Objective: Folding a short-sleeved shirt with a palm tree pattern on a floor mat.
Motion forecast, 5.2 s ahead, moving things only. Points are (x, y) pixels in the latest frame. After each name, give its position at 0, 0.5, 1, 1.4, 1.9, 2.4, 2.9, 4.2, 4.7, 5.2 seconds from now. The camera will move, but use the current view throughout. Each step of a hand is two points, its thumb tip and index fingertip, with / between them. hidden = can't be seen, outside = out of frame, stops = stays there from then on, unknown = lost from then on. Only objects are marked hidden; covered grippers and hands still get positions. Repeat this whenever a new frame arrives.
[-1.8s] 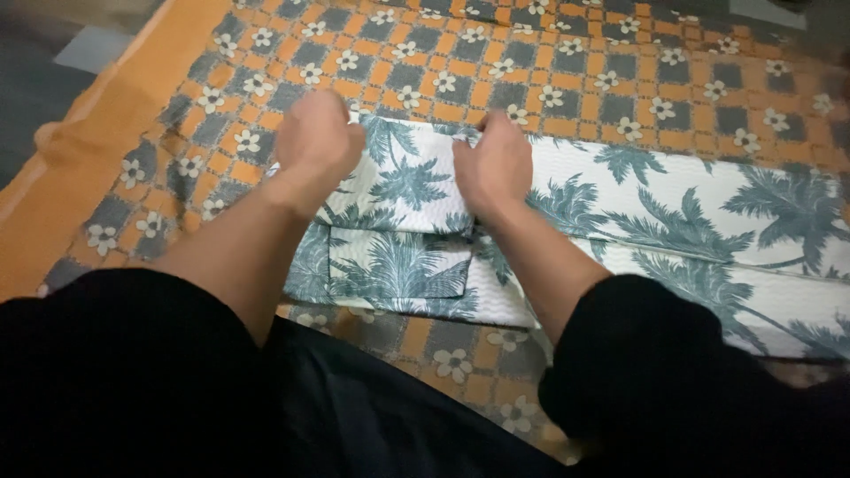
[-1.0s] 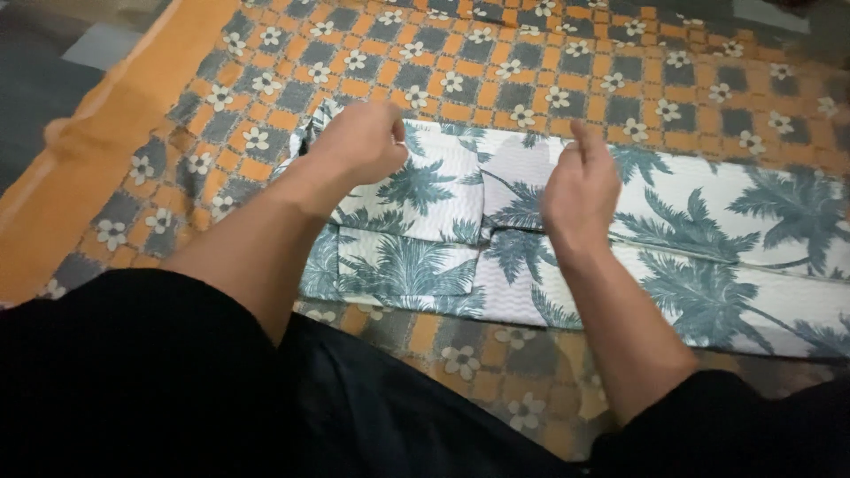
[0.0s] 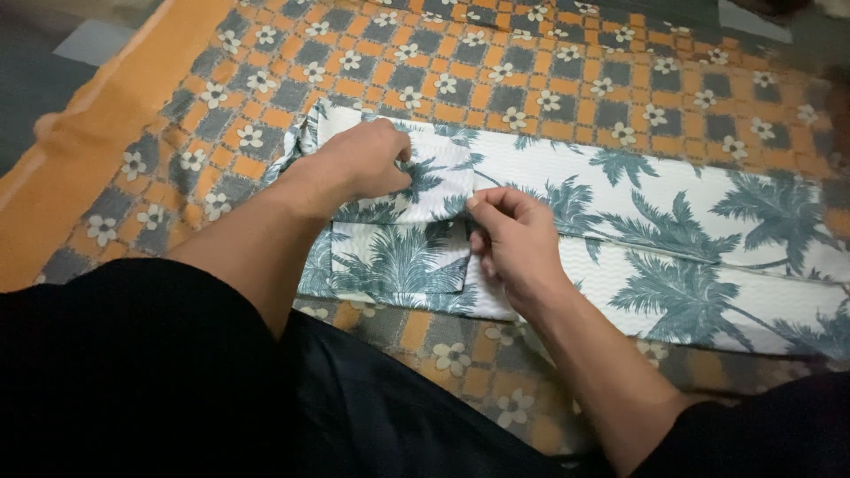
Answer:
white short-sleeved shirt with palm tree pattern: (564, 232) (568, 239) (572, 236) (520, 243) (546, 232) (527, 247) (576, 230) (580, 228) (579, 228) (535, 230)
left hand: (401, 175)/(404, 160) (400, 174)/(404, 160) (397, 174)/(398, 163) (401, 171)/(401, 161) (425, 114)/(435, 110) (425, 103)/(416, 114) (401, 133)/(405, 132) (336, 180)/(329, 188) (325, 182)/(320, 185) (363, 200)/(363, 201)
right hand: (474, 206)/(469, 213) (478, 232)/(465, 217) (473, 215)/(482, 217) (479, 171)/(478, 182) (442, 164)/(447, 162) (459, 201)/(463, 188) (464, 233)/(464, 223) (475, 208)/(482, 189) (490, 207)/(492, 181) (392, 195)/(408, 153)

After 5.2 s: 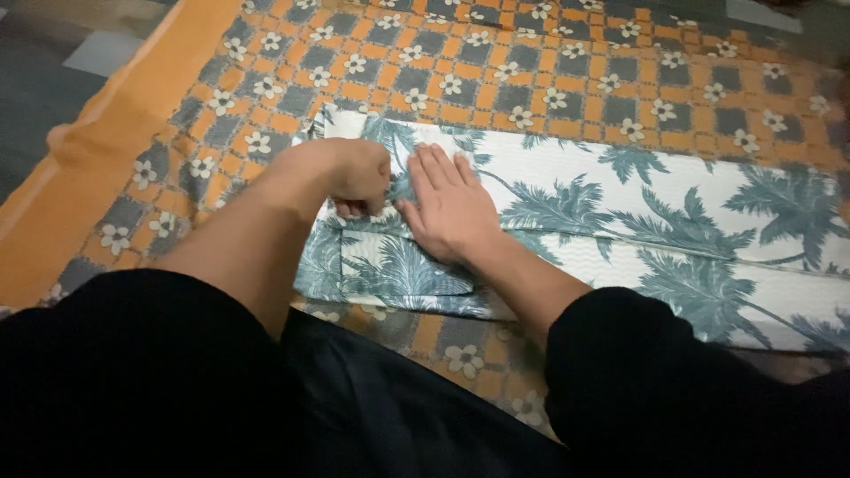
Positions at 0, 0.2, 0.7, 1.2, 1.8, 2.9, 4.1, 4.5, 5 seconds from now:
white short-sleeved shirt with palm tree pattern: (545, 232) (542, 233) (550, 236) (550, 236) (550, 236) (548, 233) (526, 227) (527, 225) (462, 203)
left hand: (371, 206)/(371, 208) (370, 202)/(365, 210) (400, 190)/(387, 143) (381, 212)/(376, 153) (423, 191)/(401, 153) (419, 225)/(387, 175) (474, 215)/(449, 189) (489, 213)/(466, 191) (627, 147)/(610, 192)
right hand: (400, 201)/(415, 159) (406, 198)/(445, 152) (413, 202)/(442, 154) (417, 225)/(444, 169) (420, 215)/(437, 165) (825, 266)/outside (822, 246)/outside (839, 249)/outside (639, 174)/(631, 183)

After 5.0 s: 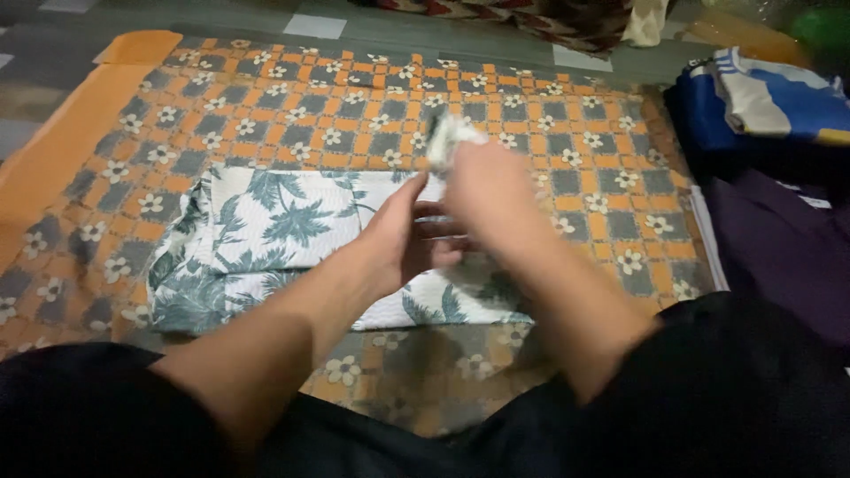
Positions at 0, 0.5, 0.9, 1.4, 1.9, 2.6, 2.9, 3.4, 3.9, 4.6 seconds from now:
white short-sleeved shirt with palm tree pattern: (345, 232) (332, 236) (328, 236) (332, 236) (340, 234) (348, 240) (353, 246) (352, 250) (349, 271) (346, 255)
left hand: (430, 169)/(448, 207) (425, 205)/(420, 216) (420, 200)/(428, 217) (439, 187)/(408, 205) (436, 178)/(435, 197) (462, 205)/(435, 212) (469, 239)/(434, 214) (380, 232)/(350, 208) (356, 229)/(339, 222) (348, 210)/(325, 207)
right hand: (469, 190)/(465, 198) (449, 246)/(422, 221) (446, 234)/(435, 216) (450, 220)/(444, 212) (447, 226)/(459, 238) (457, 210)/(450, 218) (499, 189)/(495, 194) (467, 242)/(470, 225) (459, 280)/(458, 231) (458, 273)/(460, 232)

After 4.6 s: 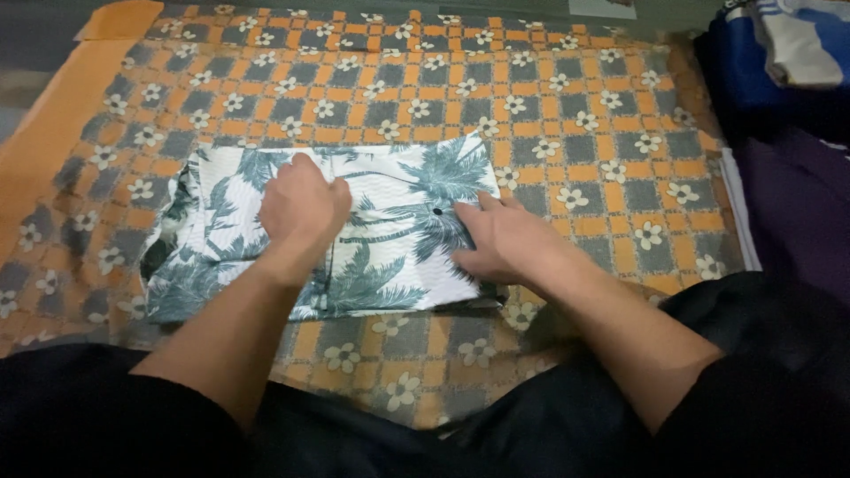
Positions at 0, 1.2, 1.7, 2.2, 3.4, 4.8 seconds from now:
white short-sleeved shirt with palm tree pattern: (339, 236) (333, 233) (335, 231) (337, 237) (313, 232) (313, 232)
left hand: (338, 189)/(315, 185) (331, 198)/(312, 198) (342, 189)/(327, 178) (326, 200)/(323, 200) (412, 214)/(400, 182) (409, 207)/(384, 178)
right hand: (454, 254)/(458, 208) (453, 250)/(457, 208) (454, 250)/(456, 209) (457, 251)/(455, 209) (415, 209)/(429, 170) (511, 166)/(530, 135)

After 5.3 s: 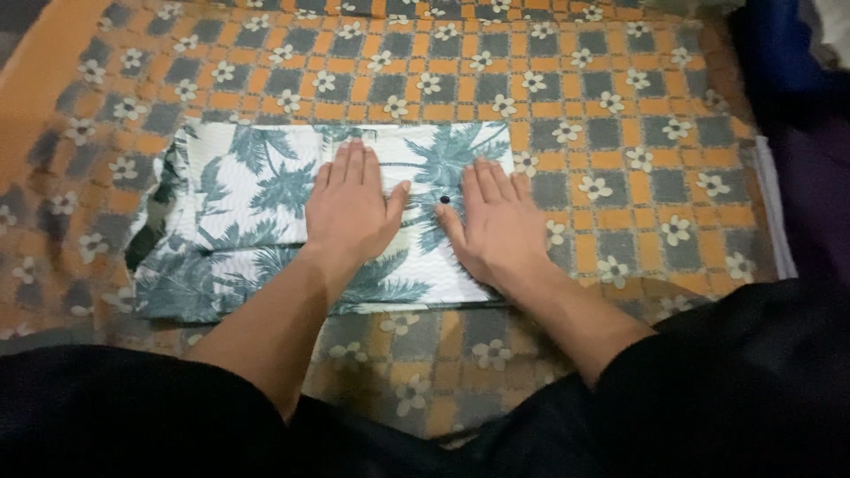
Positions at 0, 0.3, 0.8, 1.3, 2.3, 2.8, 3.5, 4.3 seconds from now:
white short-sleeved shirt with palm tree pattern: (303, 219) (303, 219) (303, 219) (303, 219) (303, 219) (303, 219) (332, 232) (226, 229)
left hand: (408, 187)/(371, 155) (423, 184)/(405, 155) (420, 185)/(402, 149) (413, 192)/(391, 163) (403, 206)/(373, 169) (425, 249)/(413, 196) (247, 188)/(220, 193) (96, 68)/(159, 149)
right hand: (436, 210)/(465, 173) (429, 185)/(451, 151) (430, 179)/(455, 142) (427, 201)/(443, 166) (420, 236)/(450, 177) (421, 263)/(444, 189) (497, 200)/(514, 211) (184, 143)/(219, 124)

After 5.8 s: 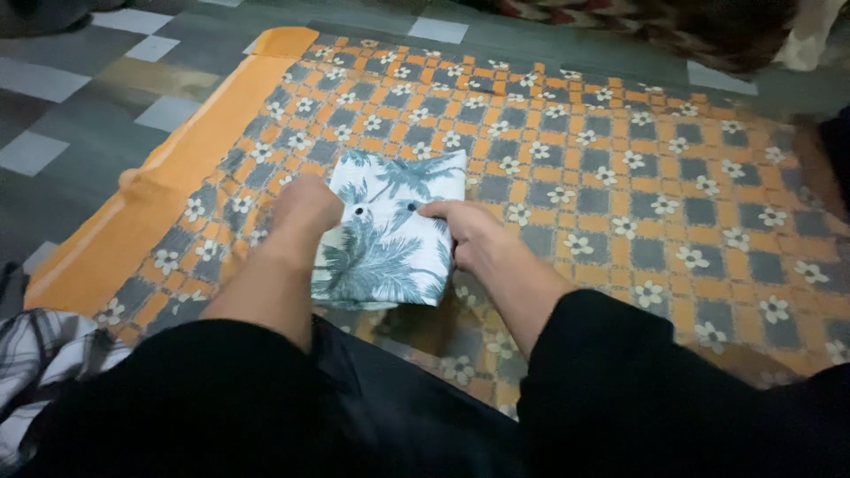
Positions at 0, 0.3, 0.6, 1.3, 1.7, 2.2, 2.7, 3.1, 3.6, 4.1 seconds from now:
white short-sleeved shirt with palm tree pattern: (392, 228) (516, 216) (581, 244) (562, 278) (563, 283) (559, 281) (559, 283) (559, 283) (559, 283) (550, 286)
left hand: (325, 209)/(326, 214) (406, 188)/(404, 188) (531, 242)/(500, 262) (475, 249)/(465, 241) (479, 254)/(467, 269) (472, 260)/(459, 260) (551, 273)/(519, 233) (563, 269)/(539, 233) (551, 258)/(518, 219) (491, 251)/(452, 231)
right hand: (407, 208)/(432, 213) (548, 206)/(555, 209) (602, 243)/(623, 262) (643, 273)/(647, 278) (632, 280)/(653, 292) (651, 266)/(660, 280) (571, 267)/(592, 235) (562, 266)/(570, 231) (569, 261)/(583, 231) (608, 253)/(643, 228)

